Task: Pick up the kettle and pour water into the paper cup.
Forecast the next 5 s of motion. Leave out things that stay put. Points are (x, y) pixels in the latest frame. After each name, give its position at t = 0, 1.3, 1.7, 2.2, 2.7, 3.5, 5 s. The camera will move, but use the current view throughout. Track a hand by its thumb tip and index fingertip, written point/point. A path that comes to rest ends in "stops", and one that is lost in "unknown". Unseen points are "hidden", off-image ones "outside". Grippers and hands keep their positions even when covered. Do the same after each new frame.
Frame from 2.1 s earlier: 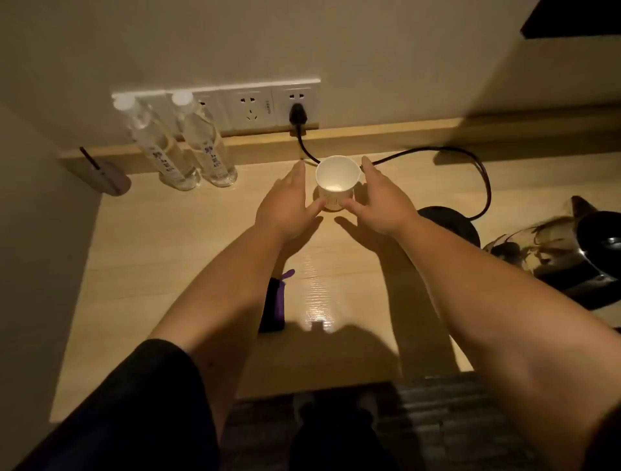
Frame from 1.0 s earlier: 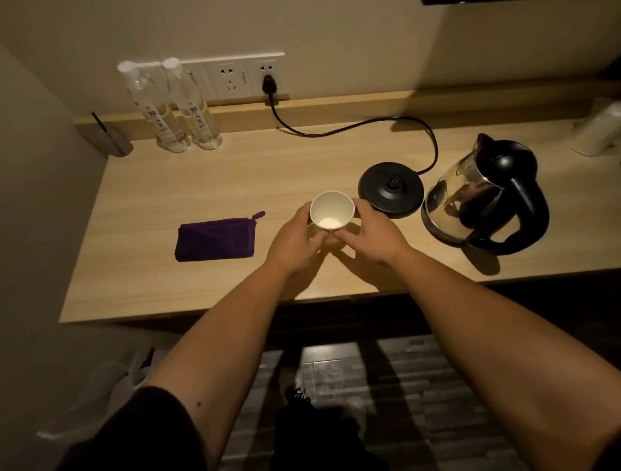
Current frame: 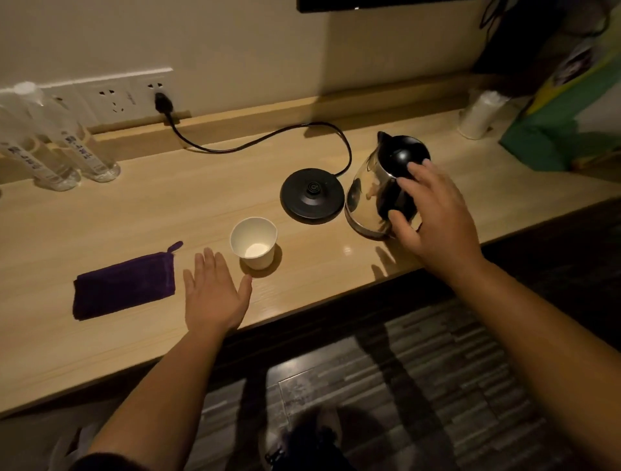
steel kettle with black handle: (388, 186) (331, 215) (326, 214) (331, 213) (334, 210) (343, 204) (344, 202)
right hand: (393, 213)/(401, 177) (329, 205)/(327, 175) (310, 205)/(309, 177) (298, 207)/(294, 177) (283, 202)/(280, 174) (284, 197)/(282, 167) (288, 188)/(283, 161)

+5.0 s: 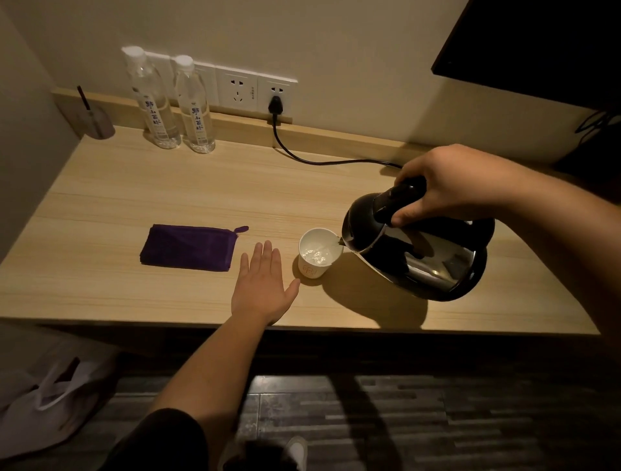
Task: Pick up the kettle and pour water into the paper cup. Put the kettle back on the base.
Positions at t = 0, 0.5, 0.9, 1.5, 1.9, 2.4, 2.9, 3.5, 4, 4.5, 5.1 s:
white paper cup: (319, 253) (319, 253) (319, 253) (319, 253) (319, 253) (315, 237) (296, 165) (294, 154) stops
steel kettle with black handle: (415, 245) (420, 257) (463, 256) (457, 255) (458, 259) (458, 259) (458, 259) (458, 259) (458, 259) (458, 259) (449, 254)
left hand: (296, 276)/(273, 245) (297, 277)/(273, 247) (298, 276)/(274, 247) (298, 275)/(274, 247) (295, 272)/(277, 241) (315, 255)/(311, 227) (290, 179)/(288, 156) (290, 167)/(285, 146) (298, 218)/(286, 199) (304, 246)/(287, 222) (304, 245)/(286, 221)
right hand: (390, 216)/(389, 191) (464, 254)/(471, 230) (500, 266)/(523, 259) (494, 270)/(526, 257) (352, 284)/(373, 252) (309, 259)/(319, 226) (291, 181)/(305, 157) (287, 167)/(302, 145) (319, 185)/(333, 155) (398, 220)/(397, 188) (484, 260)/(510, 257)

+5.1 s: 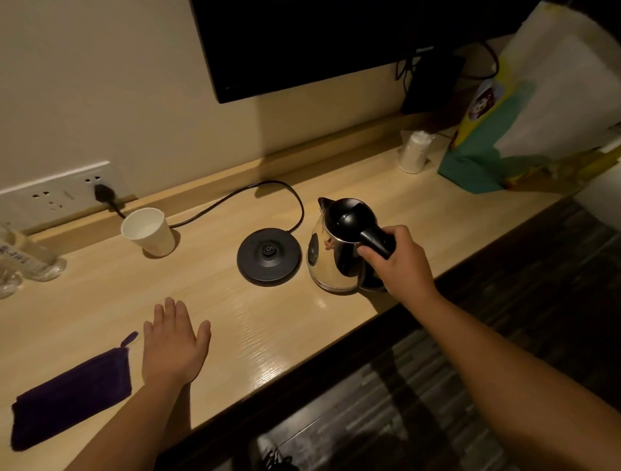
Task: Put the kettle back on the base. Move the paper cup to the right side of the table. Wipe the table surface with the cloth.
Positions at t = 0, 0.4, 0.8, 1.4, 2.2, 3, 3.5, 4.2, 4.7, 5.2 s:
steel kettle with black handle: (344, 245) (318, 222) (281, 225) (276, 232) (279, 232) (292, 224) stops
purple cloth: (72, 396) (72, 396) (72, 396) (72, 396) (72, 396) (72, 396) (72, 396) (108, 428) outside outside
left hand: (202, 318)/(176, 302) (202, 318)/(175, 300) (202, 319)/(175, 300) (202, 318)/(176, 300) (203, 319)/(176, 300) (97, 414)/(48, 400) outside outside outside outside
right hand: (357, 250)/(378, 233) (329, 228)/(348, 208) (283, 223)/(301, 204) (271, 230)/(289, 211) (274, 230)/(293, 200) (160, 368)/(158, 316) (25, 445)/(44, 387) outside/(69, 453) outside outside

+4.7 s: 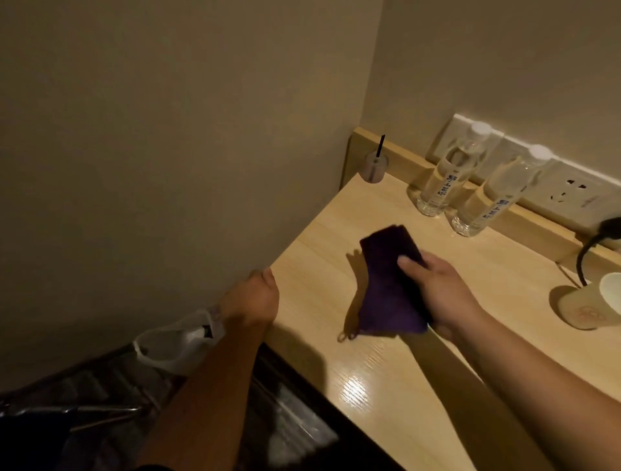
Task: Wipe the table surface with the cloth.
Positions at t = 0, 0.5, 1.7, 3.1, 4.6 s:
purple cloth: (393, 282) (340, 233) (397, 215) (459, 255) (532, 315)
left hand: (265, 268)/(259, 284) (264, 266)/(260, 286) (263, 269)/(258, 285) (303, 295)/(278, 273) (349, 322)/(317, 296)
right hand: (395, 259)/(386, 258) (320, 249)/(318, 224) (375, 226)/(376, 202) (439, 267)/(439, 240) (513, 328)/(511, 298)

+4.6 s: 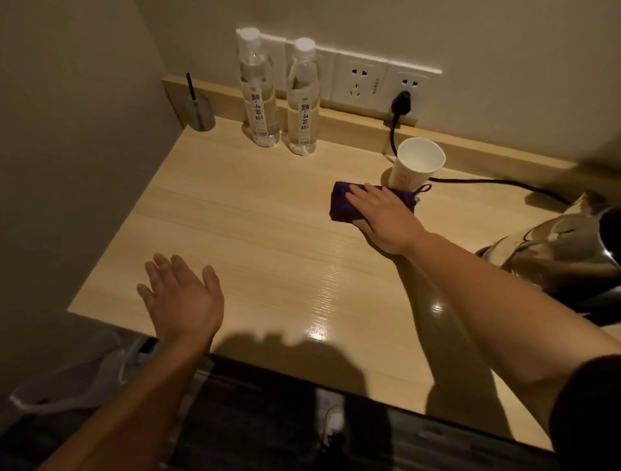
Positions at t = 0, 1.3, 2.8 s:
purple cloth: (373, 203) (395, 389) (246, 280)
left hand: (203, 270)/(167, 260) (367, 374)/(362, 277) (201, 312)/(220, 265)
right hand: (355, 219)/(348, 194) (387, 377)/(362, 322) (258, 332)/(278, 291)

